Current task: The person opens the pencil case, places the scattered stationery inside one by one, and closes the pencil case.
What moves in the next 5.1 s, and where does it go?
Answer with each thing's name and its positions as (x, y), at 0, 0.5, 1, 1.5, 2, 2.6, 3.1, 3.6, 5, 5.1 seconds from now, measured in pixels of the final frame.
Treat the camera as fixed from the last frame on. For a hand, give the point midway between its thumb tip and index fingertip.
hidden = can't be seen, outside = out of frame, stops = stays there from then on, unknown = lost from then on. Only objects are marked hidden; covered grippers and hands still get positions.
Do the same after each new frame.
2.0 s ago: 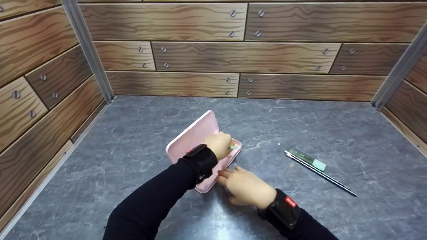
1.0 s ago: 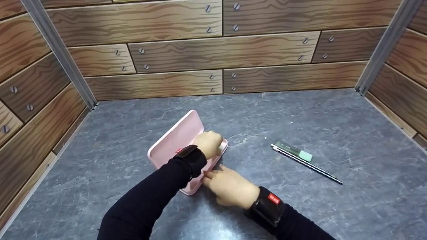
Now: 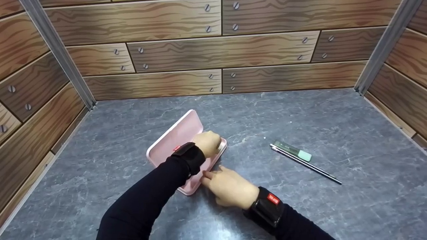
left hand: (221, 153) (222, 152) (221, 152) (221, 154) (222, 153) (208, 160) stops
right hand: (218, 189) (218, 189) (218, 189) (218, 188) (217, 188) (218, 187) (214, 183) (234, 165) (301, 155) (301, 156)

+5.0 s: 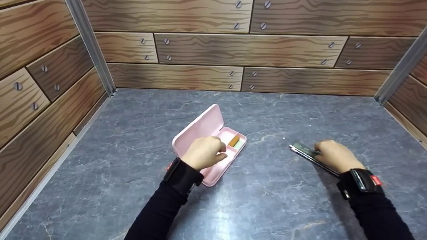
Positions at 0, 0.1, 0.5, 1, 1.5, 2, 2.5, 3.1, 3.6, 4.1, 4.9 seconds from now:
pencil lead case with mint green cap: (309, 151) (309, 150) (309, 151) (309, 149) (280, 149) (244, 157) (237, 160) (237, 159) (236, 156) stops
right hand: (320, 159) (320, 159) (320, 160) (320, 158) (291, 155) (260, 162) (248, 162) (249, 162) (255, 159) stops

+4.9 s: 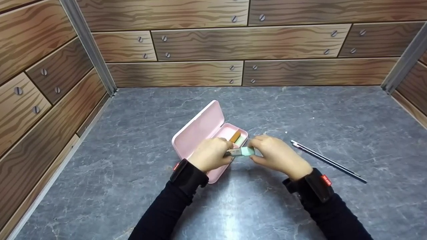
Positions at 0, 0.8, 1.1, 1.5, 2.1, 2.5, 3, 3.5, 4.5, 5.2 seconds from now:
pencil lead case with mint green cap: (237, 152) (238, 148) (239, 148) (238, 148) (238, 149) (236, 147) (224, 146) (222, 154) (223, 162) (224, 162)
left hand: (235, 157) (235, 154) (236, 153) (239, 149) (237, 155) (236, 154) (230, 151) (228, 155) (225, 163) (227, 164)
right hand: (256, 156) (256, 150) (255, 150) (254, 150) (250, 152) (249, 148) (247, 155) (233, 186) (226, 191) (227, 189)

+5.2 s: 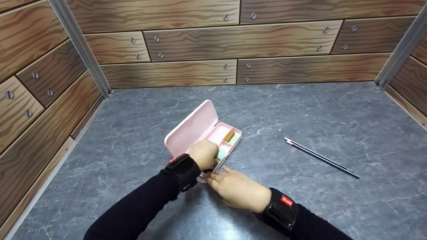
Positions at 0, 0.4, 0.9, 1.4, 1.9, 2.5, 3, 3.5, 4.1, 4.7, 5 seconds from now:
pencil lead case with mint green cap: (218, 161) (216, 161) (203, 161) stops
left hand: (220, 163) (220, 164) (227, 155) (226, 150) (224, 151) (224, 152) (224, 152) (225, 153) stops
right hand: (220, 188) (220, 188) (221, 190) (222, 191) (223, 184) (267, 146) (283, 139) (292, 142) (305, 153) stops

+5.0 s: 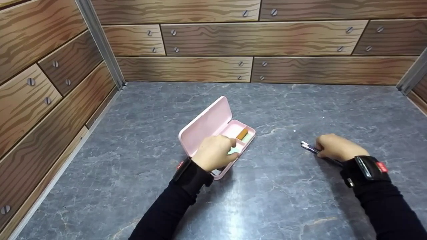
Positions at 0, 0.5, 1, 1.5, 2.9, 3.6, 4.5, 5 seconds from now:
dark blue pencil with white end: (336, 161) (333, 160) (294, 144) (262, 151) (251, 143) (252, 144) (234, 137) (232, 143)
left hand: (240, 153) (241, 153) (242, 154) (245, 153) (233, 148) (234, 153) (227, 148) (222, 151)
right hand: (323, 157) (320, 155) (295, 150) (267, 155) (277, 148) (275, 144) (265, 142) (240, 173)

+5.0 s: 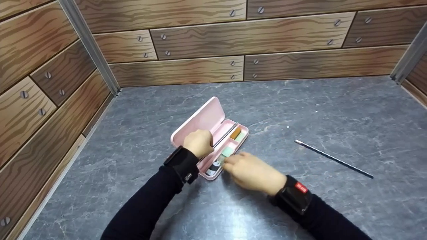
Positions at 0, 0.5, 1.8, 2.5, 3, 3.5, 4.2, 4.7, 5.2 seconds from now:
dark pencil with white end: (334, 159) (334, 159) (334, 159) (334, 159) (334, 159) (334, 159) (334, 159) (308, 147) (307, 148)
left hand: (216, 151) (216, 152) (221, 145) (226, 146) (227, 150) (229, 151) stops
right hand: (234, 172) (231, 181) (230, 180) (230, 181) (234, 173) (264, 153) (306, 146) (319, 152) (319, 154)

